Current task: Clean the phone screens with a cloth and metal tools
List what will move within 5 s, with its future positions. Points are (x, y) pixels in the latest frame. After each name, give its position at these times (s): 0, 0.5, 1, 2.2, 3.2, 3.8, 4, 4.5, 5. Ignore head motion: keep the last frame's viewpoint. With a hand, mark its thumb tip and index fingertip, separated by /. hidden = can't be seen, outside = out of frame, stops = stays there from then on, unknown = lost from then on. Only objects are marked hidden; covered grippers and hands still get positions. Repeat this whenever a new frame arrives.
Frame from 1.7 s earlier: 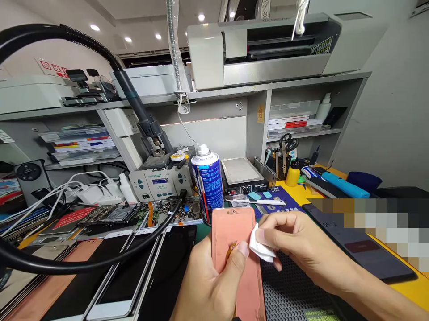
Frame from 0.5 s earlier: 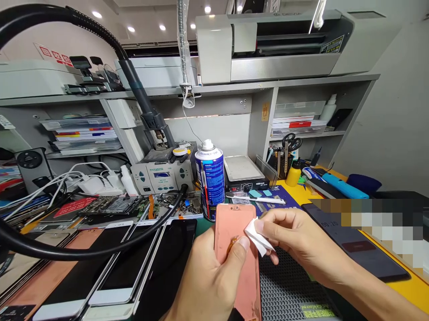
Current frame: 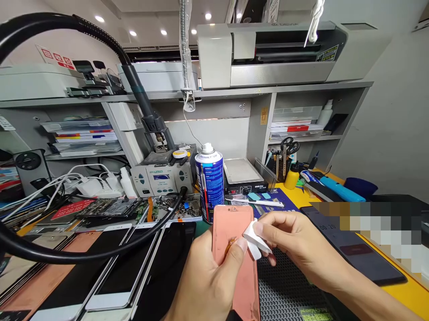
phone screen panel with copper-pink back: (237, 267) (234, 268) (222, 259) (244, 273) (251, 277) (254, 280) (257, 283) (268, 291) (272, 301)
small white cleaning cloth: (255, 241) (255, 253) (255, 302) (270, 233) (282, 243) (284, 241) (281, 244) (272, 249) (268, 258)
left hand: (251, 237)/(257, 237) (247, 235)/(251, 249) (226, 221)/(226, 236) (264, 254)/(266, 260) (273, 269)/(264, 260) (272, 278)/(267, 268) (284, 288)/(279, 275) (289, 305)/(285, 304) (279, 300)/(276, 290)
right hand: (255, 225)/(261, 246) (254, 239)/(263, 257) (249, 290)/(261, 304) (269, 220)/(275, 236) (277, 233)/(284, 244) (277, 232)/(287, 244) (274, 237)/(281, 250) (268, 244)/(273, 256) (266, 263)/(270, 265)

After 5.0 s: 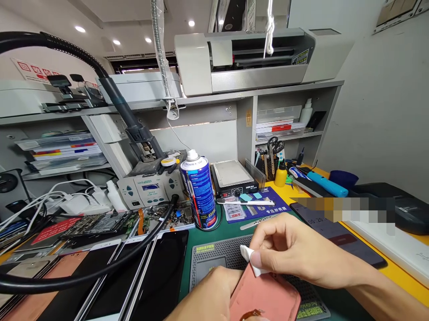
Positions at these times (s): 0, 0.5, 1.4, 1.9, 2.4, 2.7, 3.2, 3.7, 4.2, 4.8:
phone screen panel with copper-pink back: (260, 303) (256, 254) (222, 257) (226, 275) (236, 280) (234, 276) (225, 273) (234, 280) stops
small white cleaning cloth: (253, 260) (276, 200) (272, 291) (262, 280) (264, 244) (261, 251) (260, 286) (258, 247) (257, 257) (260, 242)
left hand: (265, 302)/(265, 292) (224, 239)/(239, 251) (210, 223)/(213, 239) (225, 234)/(225, 257) (238, 243)/(253, 262) (235, 238)/(251, 243) (223, 230)/(225, 248) (235, 238)/(249, 244) (229, 235)/(235, 257) (237, 243)/(253, 253)
right hand: (251, 266)/(256, 267) (271, 199)/(276, 211) (264, 285)/(272, 294) (246, 266)/(256, 275) (250, 228)/(260, 241) (249, 238)/(260, 251) (249, 277)/(262, 287) (246, 230)/(254, 242) (246, 239)/(259, 255) (251, 225)/(259, 241)

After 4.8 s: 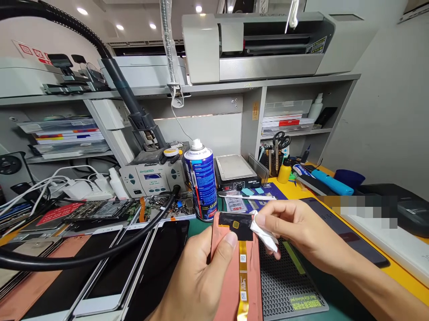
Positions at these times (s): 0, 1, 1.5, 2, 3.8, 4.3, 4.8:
phone screen panel with copper-pink back: (238, 270) (251, 285) (252, 283) (253, 282) (243, 267) (242, 266) (241, 262)
small white cleaning cloth: (263, 235) (294, 262) (300, 274) (289, 275) hidden hidden (272, 232)
left hand: (241, 234)/(256, 244) (256, 260)/(257, 292) unknown
right hand: (255, 217)/(262, 234) (280, 249)/(291, 257) (287, 265)/(296, 267) (272, 270)/(289, 265) unknown

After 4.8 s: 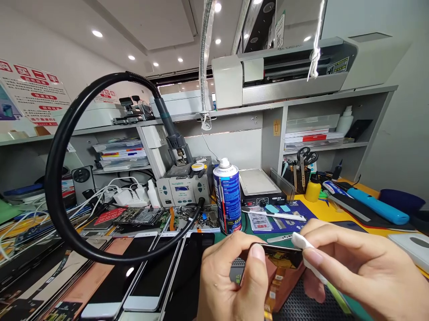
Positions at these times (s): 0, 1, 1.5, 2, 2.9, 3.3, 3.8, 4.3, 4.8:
phone screen panel with copper-pink back: (278, 278) (277, 285) (278, 281) (279, 278) (301, 302) (300, 301) (302, 303) (296, 297) (294, 299)
small white cleaning cloth: (307, 253) hidden hidden hidden (299, 277) (298, 274) (296, 271) (303, 274) (302, 275)
left hand: (260, 245)/(275, 261) (253, 249)/(265, 263) unknown

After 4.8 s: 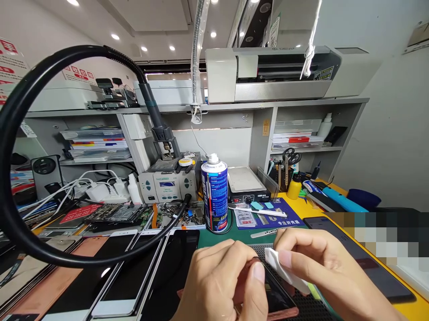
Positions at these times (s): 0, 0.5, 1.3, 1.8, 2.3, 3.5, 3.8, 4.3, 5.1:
phone screen panel with copper-pink back: (275, 292) (251, 274) (214, 260) (215, 264) (221, 268) (253, 290) (289, 266) (279, 241) (258, 258)
small white cleaning cloth: (283, 269) (273, 227) (279, 222) (273, 211) (270, 212) (278, 215) stops
left hand: (252, 267)/(258, 288) (237, 247)/(240, 264) (199, 220)/(204, 230) (200, 221)/(205, 235) (201, 227)/(208, 237) unknown
right hand: (274, 251)/(286, 276) (269, 225)/(270, 235) (281, 218)/(273, 216) (282, 203)/(277, 208) (290, 226)/(269, 208) (264, 281)/(275, 280) (282, 235)/(297, 238) (288, 223)/(302, 231) (267, 237)/(279, 251)

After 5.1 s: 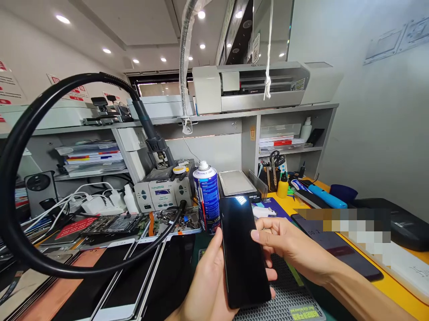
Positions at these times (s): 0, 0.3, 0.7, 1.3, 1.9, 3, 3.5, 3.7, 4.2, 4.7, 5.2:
phone screen panel with copper-pink back: (244, 251) (238, 252) (229, 248) (226, 250) (231, 257) (231, 244) (240, 255) (231, 247) (235, 256) (227, 242) (226, 242)
small white cleaning cloth: (262, 212) (262, 212) (258, 212) (259, 210) (261, 208) (225, 278) (233, 223) (223, 256) (235, 222) (224, 271) (223, 271)
left hand: (222, 226)/(267, 239) (221, 227)/(262, 247) (215, 223)/(248, 235) (213, 223)/(248, 241) (218, 224)/(252, 240) (219, 226)/(250, 221) (218, 232)/(256, 237) (214, 227)/(249, 228) (214, 232)/(245, 232) (209, 229)/(237, 222) (213, 228)/(239, 220)
right hand: (251, 232)/(262, 244) (249, 226)/(261, 248) (260, 208)/(261, 203) unknown

